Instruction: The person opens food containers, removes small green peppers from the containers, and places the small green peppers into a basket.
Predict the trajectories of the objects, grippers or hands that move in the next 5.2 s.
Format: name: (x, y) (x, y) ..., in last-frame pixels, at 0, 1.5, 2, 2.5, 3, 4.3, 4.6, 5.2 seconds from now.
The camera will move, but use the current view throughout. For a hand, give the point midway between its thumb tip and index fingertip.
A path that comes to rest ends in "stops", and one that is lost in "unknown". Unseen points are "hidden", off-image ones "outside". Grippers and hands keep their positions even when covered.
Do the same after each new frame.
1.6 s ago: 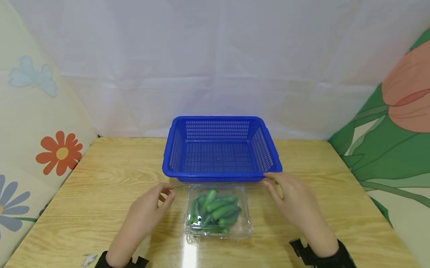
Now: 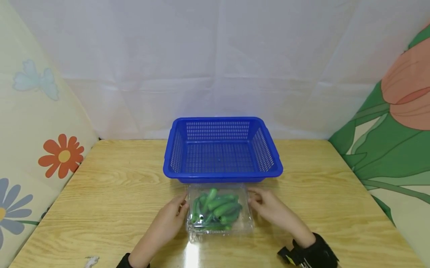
left hand: (197, 198) (200, 209) (211, 222) (216, 223) (213, 219) stops

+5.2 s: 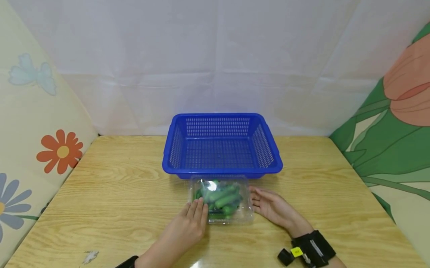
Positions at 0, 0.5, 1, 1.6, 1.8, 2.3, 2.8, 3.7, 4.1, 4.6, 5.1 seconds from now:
left hand: (213, 212) (211, 210) (213, 208) (223, 208) (231, 210) (242, 210) (253, 207) (262, 208) (259, 205) (260, 205) (263, 209)

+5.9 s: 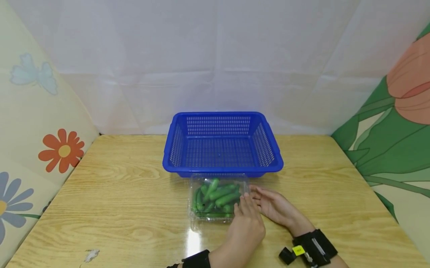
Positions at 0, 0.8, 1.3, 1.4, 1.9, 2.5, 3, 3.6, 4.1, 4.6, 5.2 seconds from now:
clear plastic clamshell container: (220, 198) (219, 198) (219, 198) (219, 198) (219, 198) (221, 199) (222, 201) (220, 203) (222, 207) (220, 214) (223, 219)
small green pepper: (212, 188) (212, 188) (212, 188) (212, 188) (212, 188) (212, 188) (212, 188) (212, 189) (208, 199) (210, 214) (217, 226)
left hand: (265, 211) (266, 211) (265, 211) (265, 210) (260, 205) (230, 199) (219, 199) (216, 195) (219, 194) (217, 193) (205, 196)
right hand: (263, 188) (262, 189) (262, 189) (262, 189) (263, 189) (262, 190) (259, 194) (256, 201) (262, 200) (262, 202) (265, 197)

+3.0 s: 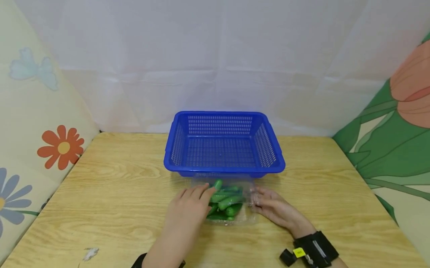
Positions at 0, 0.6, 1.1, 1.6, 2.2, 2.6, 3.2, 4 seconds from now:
clear plastic clamshell container: (223, 201) (222, 204) (223, 207) (222, 214) (224, 220) (222, 221) (218, 223) (214, 223)
small green pepper: (217, 187) (215, 189) (211, 199) (214, 215) (221, 227) (222, 229) (225, 231) (231, 232)
left hand: (221, 199) (218, 195) (221, 195) (220, 194) (207, 196) (197, 198) (186, 210) (171, 219)
right hand: (260, 195) (258, 202) (263, 200) (263, 203) (267, 198) (264, 196) (261, 193) (264, 190)

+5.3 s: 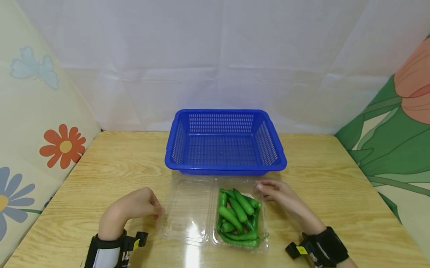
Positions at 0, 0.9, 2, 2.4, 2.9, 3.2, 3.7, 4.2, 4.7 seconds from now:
small green pepper: (230, 217) (229, 210) stops
left hand: (170, 215) (172, 215) (174, 207) (195, 194) (214, 191) (221, 193) (228, 199) unknown
right hand: (267, 185) (263, 183) (269, 183) (270, 185) (264, 181) (256, 187) (244, 203) (236, 210) (234, 208)

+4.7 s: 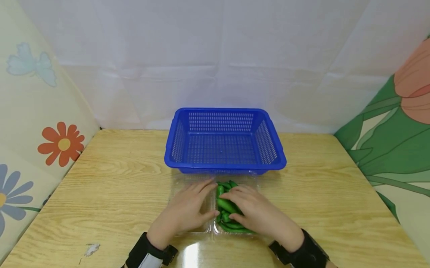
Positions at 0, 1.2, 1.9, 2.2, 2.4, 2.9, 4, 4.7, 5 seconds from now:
small green pepper: (229, 206) (231, 201) (234, 197) (238, 194) (241, 191) (240, 192) (230, 202) (229, 204) (229, 199)
right hand: (234, 207) (235, 201) (239, 197) (244, 193) (245, 190) (245, 192) (238, 202) (238, 204) (237, 199)

